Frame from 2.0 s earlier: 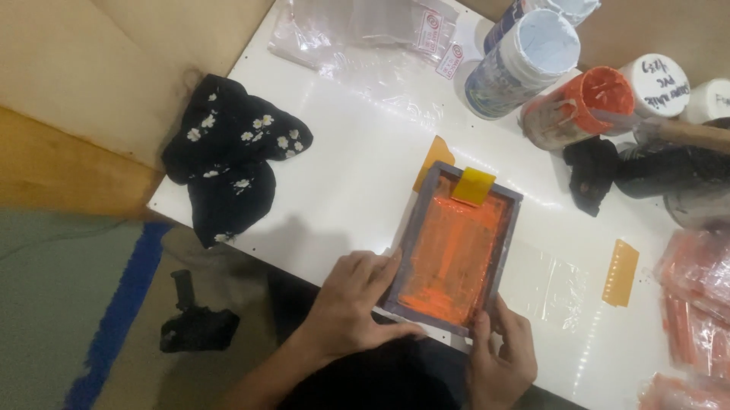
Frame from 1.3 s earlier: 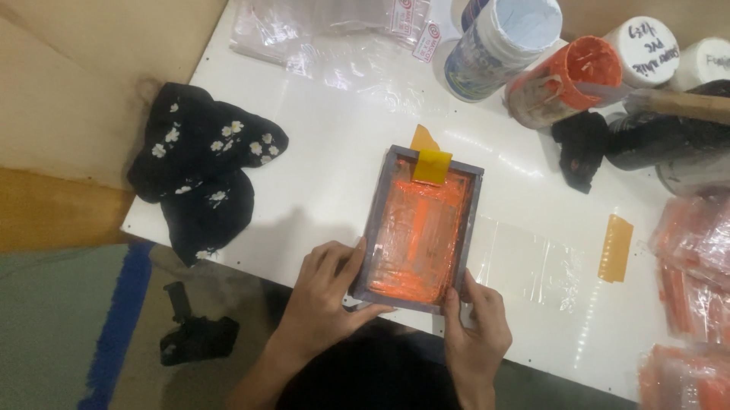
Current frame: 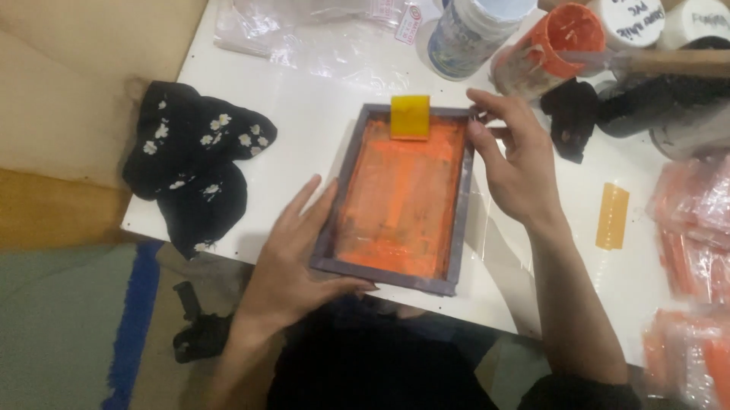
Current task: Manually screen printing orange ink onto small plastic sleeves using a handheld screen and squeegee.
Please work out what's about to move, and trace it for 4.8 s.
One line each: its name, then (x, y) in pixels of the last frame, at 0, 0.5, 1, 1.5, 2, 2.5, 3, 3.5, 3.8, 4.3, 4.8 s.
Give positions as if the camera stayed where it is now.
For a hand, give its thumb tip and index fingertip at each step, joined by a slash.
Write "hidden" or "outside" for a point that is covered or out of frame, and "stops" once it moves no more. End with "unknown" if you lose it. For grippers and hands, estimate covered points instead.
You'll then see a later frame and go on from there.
gray screen printing frame with orange ink: (398, 197) (422, 214) (416, 213) (410, 215) (409, 211) stops
small yellow squeegee: (409, 117) (433, 142) (424, 150) (419, 150) (426, 171) (415, 188) (417, 182) (427, 233) (425, 230) (409, 244) (432, 213)
left hand: (367, 290)/(332, 185) (398, 301)/(367, 208) (398, 293)/(370, 215) (409, 304)/(366, 207) (410, 291)/(365, 208) (410, 285)/(366, 206) (415, 287)/(364, 205) (415, 288)/(364, 206) (416, 291)/(365, 205) (415, 298)/(364, 204) (415, 297)/(358, 203)
right hand: (474, 123)/(468, 94) (483, 166)/(485, 135) (466, 176)/(470, 139) (433, 161)/(432, 131) (437, 181)/(439, 163) (428, 199)/(419, 186) (430, 193)/(423, 176) (442, 247)/(422, 229) (439, 250)/(433, 230) (420, 273)/(413, 238) (439, 226)/(435, 212)

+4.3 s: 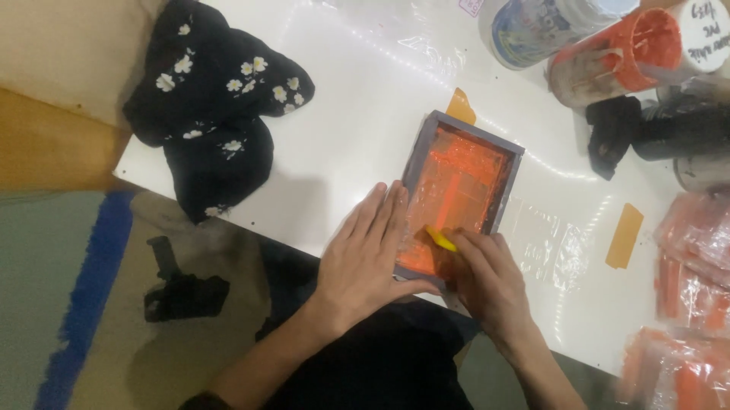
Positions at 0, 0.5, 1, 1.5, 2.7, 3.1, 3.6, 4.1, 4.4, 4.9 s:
gray screen printing frame with orange ink: (455, 203) (457, 204) (455, 202) (457, 202) (466, 209) (456, 210) (413, 186) (508, 239) (502, 232) (500, 228)
small yellow squeegee: (441, 239) (479, 212) (447, 214) (460, 196) (488, 143) (483, 135) (431, 97) (532, 169) (526, 165) (523, 163)
left hand: (441, 296)/(406, 191) (441, 295)/(403, 189) (444, 292)/(407, 189) (443, 295)/(405, 189) (430, 240)/(408, 186) (408, 219)/(400, 187) (355, 211)/(350, 181) (459, 253)/(457, 222) (460, 248)/(456, 215) (457, 246)/(452, 212)
right hand: (444, 269)/(452, 234) (483, 227)/(481, 211) (447, 234)/(450, 216) (468, 210)/(468, 192) (566, 204)/(533, 188) (569, 204)/(531, 187) (597, 244)/(587, 221) (523, 287)/(541, 256) (519, 276)/(534, 250) (517, 272)/(529, 246)

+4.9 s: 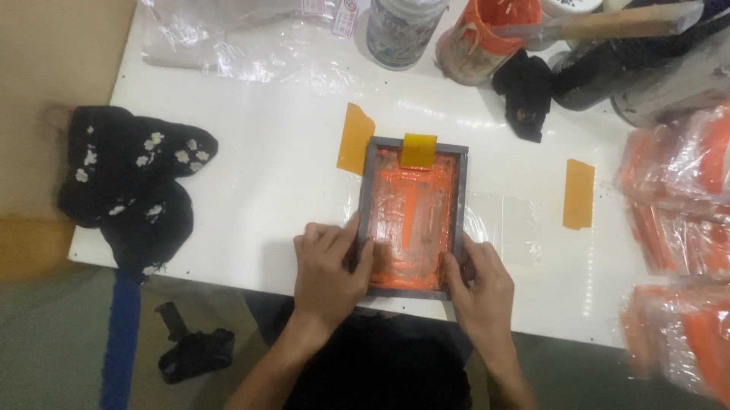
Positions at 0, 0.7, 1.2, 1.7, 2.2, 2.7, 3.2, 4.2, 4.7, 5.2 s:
small yellow squeegee: (419, 151) (417, 150) (423, 177) (407, 206) (411, 183) (414, 210) (400, 261) (407, 159) (409, 158) (413, 157)
left hand: (372, 246)/(360, 215) (411, 305)/(370, 206) (411, 298)/(367, 205) (412, 299)/(367, 206) (413, 298)/(367, 204) (413, 297)/(369, 204) (413, 300)/(368, 205) (414, 300)/(368, 204) (351, 244)/(352, 204) (343, 243)/(351, 213)
right hand: (447, 257)/(455, 228) (426, 160)/(427, 124) (430, 187)/(432, 172) (424, 224)/(415, 203) (425, 191)/(419, 178) (427, 224)/(418, 206) (421, 293)/(400, 254) (431, 162)/(414, 134) (453, 237)/(486, 198) (457, 245)/(466, 221)

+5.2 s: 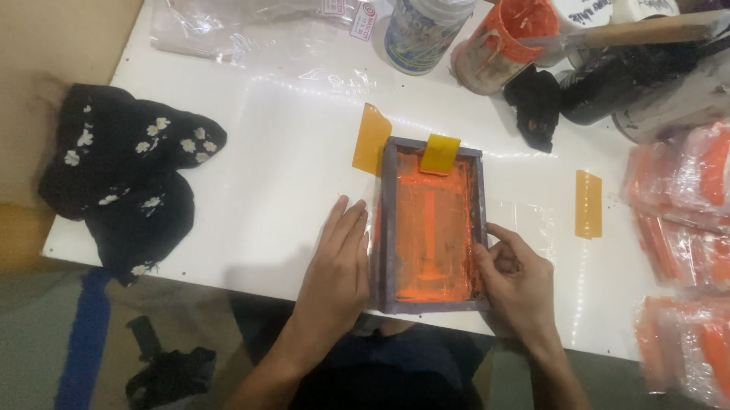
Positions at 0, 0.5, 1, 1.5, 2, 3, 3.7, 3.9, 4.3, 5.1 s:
gray screen printing frame with orange ink: (433, 225) (537, 234) (520, 244) (486, 230) (488, 226) (496, 230) (488, 224) stops
small yellow squeegee: (439, 155) (565, 164) (548, 179) (502, 164) (505, 162) (500, 165) (490, 189) (482, 228) (495, 193) (487, 193)
left hand: (363, 243)/(370, 213) (351, 236)/(359, 205) (358, 241)/(362, 209) (444, 319)/(428, 238) (444, 310)/(433, 244) (504, 313)/(461, 219) (500, 312)/(452, 216) stops
right hand: (476, 250)/(483, 227) (579, 267)/(595, 249) (560, 278)/(573, 259) (523, 261)/(533, 237) (520, 259)/(529, 236) (501, 171)/(508, 132) (497, 200)/(490, 191) (486, 269)/(484, 230) (509, 210)/(505, 194) (496, 212)/(491, 194)

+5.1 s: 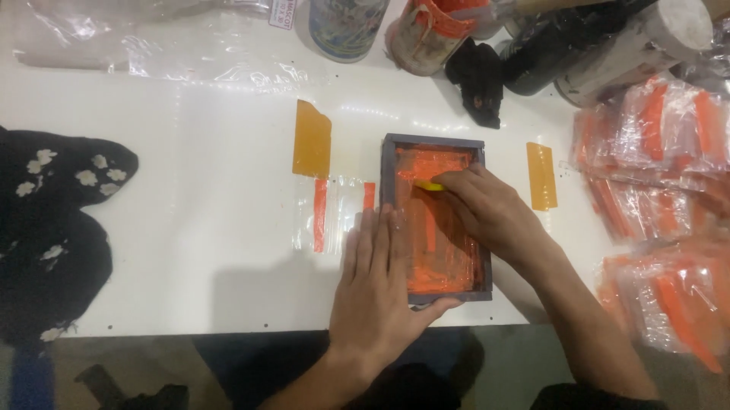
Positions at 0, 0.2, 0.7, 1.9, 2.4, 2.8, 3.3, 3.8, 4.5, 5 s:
gray screen printing frame with orange ink: (436, 219) (434, 217) (434, 219) (439, 224) (438, 225) (519, 216) (537, 221) (523, 224) (451, 222) (448, 223)
small yellow squeegee: (430, 186) (430, 224) (435, 180) (441, 150) (441, 150) (540, 138) (557, 147) (540, 149) (456, 151) (450, 150)
strip of clear plastic sleeves: (365, 212) (365, 212) (365, 212) (365, 212) (365, 212) (365, 212) (390, 220) (359, 214) stops
left hand: (460, 305)/(396, 212) (461, 305)/(396, 210) (461, 305)/(396, 214) (439, 291)/(381, 213) (378, 256)/(347, 211) (359, 253)/(336, 208) (287, 248)/(291, 205) (249, 231)/(241, 199) (427, 313)/(404, 245) (426, 310)/(401, 244)
right hand: (445, 201)/(438, 183) (441, 245)/(430, 224) (451, 192)/(439, 178) (476, 242)/(493, 206) (480, 248)/(485, 223) (557, 249)/(565, 224) (576, 252)/(582, 236) (567, 252)/(576, 232) (489, 251)/(496, 227) (486, 250)/(493, 225)

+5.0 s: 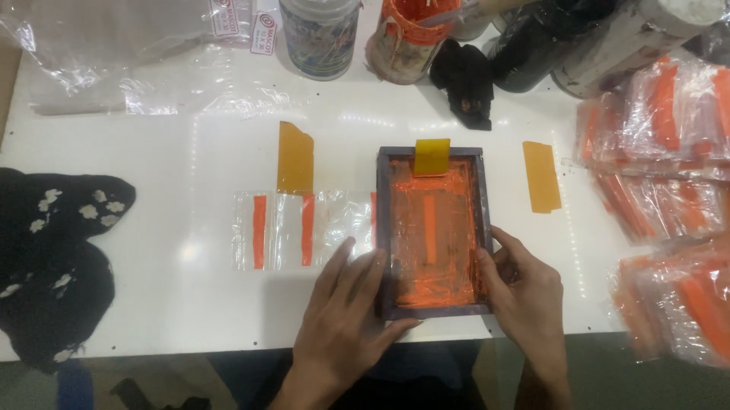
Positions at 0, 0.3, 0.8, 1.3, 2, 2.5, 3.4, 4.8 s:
small yellow squeegee: (432, 157) (431, 158) (440, 183) (428, 215) (429, 255) (452, 239) (453, 267) (439, 262)
left hand: (414, 323)/(382, 256) (438, 332)/(378, 238) (435, 324)/(387, 244) stops
right hand: (480, 257)/(488, 230) (489, 224)/(514, 180) (455, 189)/(448, 182) (454, 251)/(432, 211) (456, 293)/(434, 251) (467, 280)/(453, 234) (477, 282)/(458, 256) (463, 276)/(447, 257)

